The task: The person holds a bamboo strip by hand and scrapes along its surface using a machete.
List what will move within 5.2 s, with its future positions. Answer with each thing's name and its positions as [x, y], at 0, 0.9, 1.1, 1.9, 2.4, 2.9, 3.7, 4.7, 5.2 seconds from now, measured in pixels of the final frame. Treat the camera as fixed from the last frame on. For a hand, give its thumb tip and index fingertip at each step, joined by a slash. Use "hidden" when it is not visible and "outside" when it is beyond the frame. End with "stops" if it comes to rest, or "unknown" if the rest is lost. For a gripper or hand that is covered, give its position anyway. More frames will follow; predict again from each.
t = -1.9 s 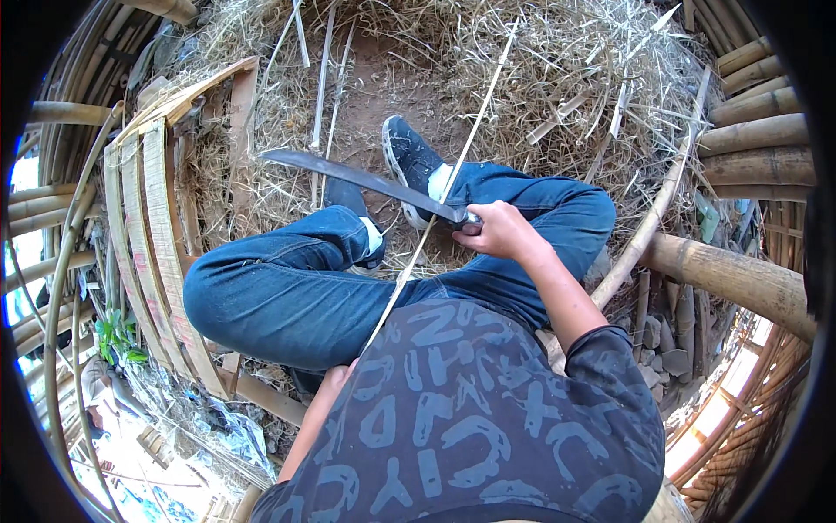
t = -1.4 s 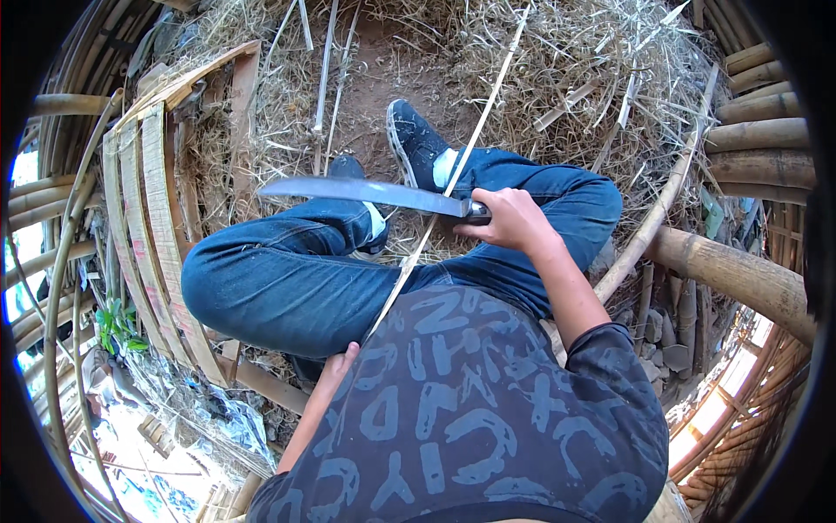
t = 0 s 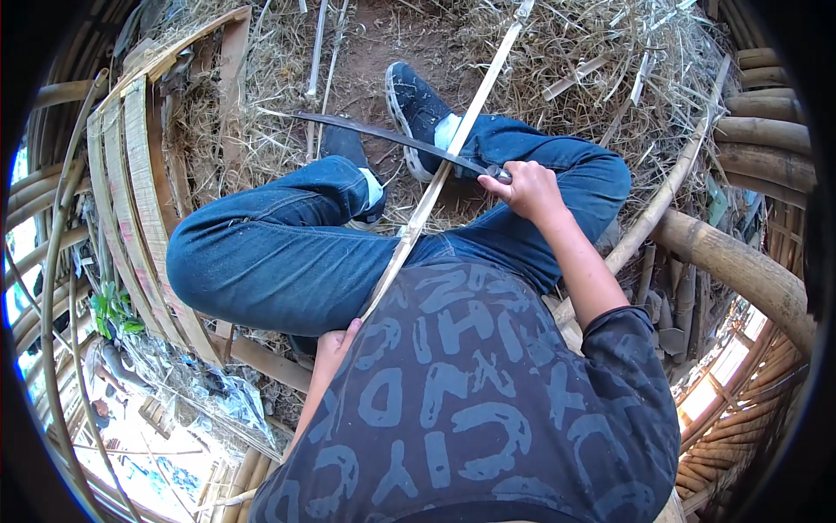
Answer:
machete with dark blade: [402, 140] [390, 170] [441, 100] [403, 105] [464, 71] [393, 155] [362, 178] [359, 135] [370, 133]
long pale bamboo strip: [445, 167] [443, 172] [445, 171] [451, 153] [461, 157] [453, 164] [454, 163] [415, 153] [417, 154]
left hand: [354, 318]/[349, 349] [352, 320]/[351, 347] [354, 317]/[353, 345] [351, 319]/[348, 346] [358, 319]/[349, 349] [359, 330]/[371, 356] [354, 333]/[365, 359] [337, 314]/[336, 346] [345, 309]/[342, 338]
right hand: [479, 181]/[512, 185] [473, 186]/[509, 181] [501, 154]/[531, 163] [466, 158]/[499, 164] [521, 123]/[552, 139] [477, 180]/[507, 174] [440, 225]/[464, 230] [436, 178]/[467, 182] [442, 164]/[475, 171]

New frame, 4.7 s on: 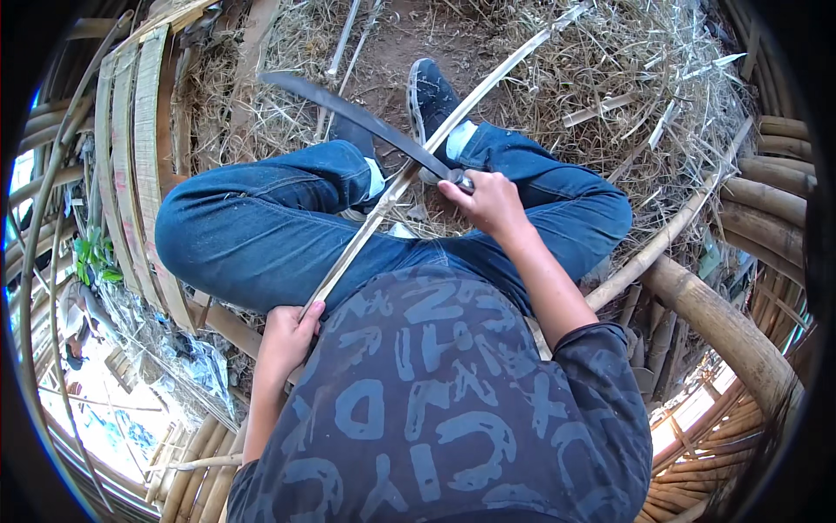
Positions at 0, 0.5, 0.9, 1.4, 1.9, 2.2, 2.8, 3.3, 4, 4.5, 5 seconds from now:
machete with dark blade: [372, 124] [384, 124] [349, 165] [339, 169] [335, 145] [420, 103] [432, 107] [383, 141] [454, 81] [468, 64] [332, 126]
long pale bamboo strip: [426, 153] [428, 155] [428, 159] [425, 164] [422, 162] [424, 154] [420, 156] [419, 160] [427, 145] [423, 149] [424, 135]
right hand: [442, 182]/[472, 191] [451, 169]/[482, 181] [432, 200]/[468, 198] [427, 206]/[465, 202] [415, 205]/[449, 203] [477, 162]/[502, 171] [485, 160]/[512, 165] [458, 170]/[491, 167] [502, 145]/[522, 149] [515, 124]/[536, 132] [410, 186]/[437, 179]

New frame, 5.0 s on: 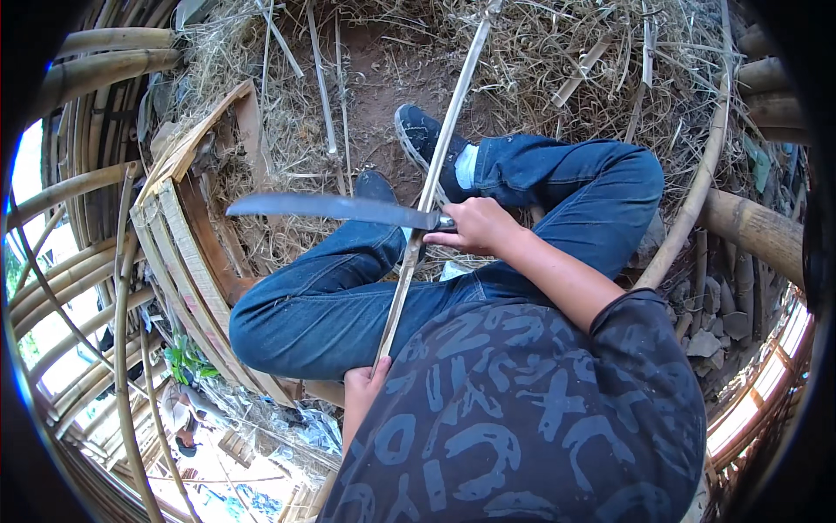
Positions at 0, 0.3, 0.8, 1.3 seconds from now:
machete with dark blade: [345, 208] [436, 96] [488, 96] [499, 85]
left hand: [385, 358]/[390, 378] [387, 353]/[391, 375] [396, 356]/[391, 378] [374, 386]/[378, 400]
right hand: [432, 235]/[459, 216] [501, 138]/[526, 141] [499, 178]/[509, 188] [503, 187]/[514, 201]

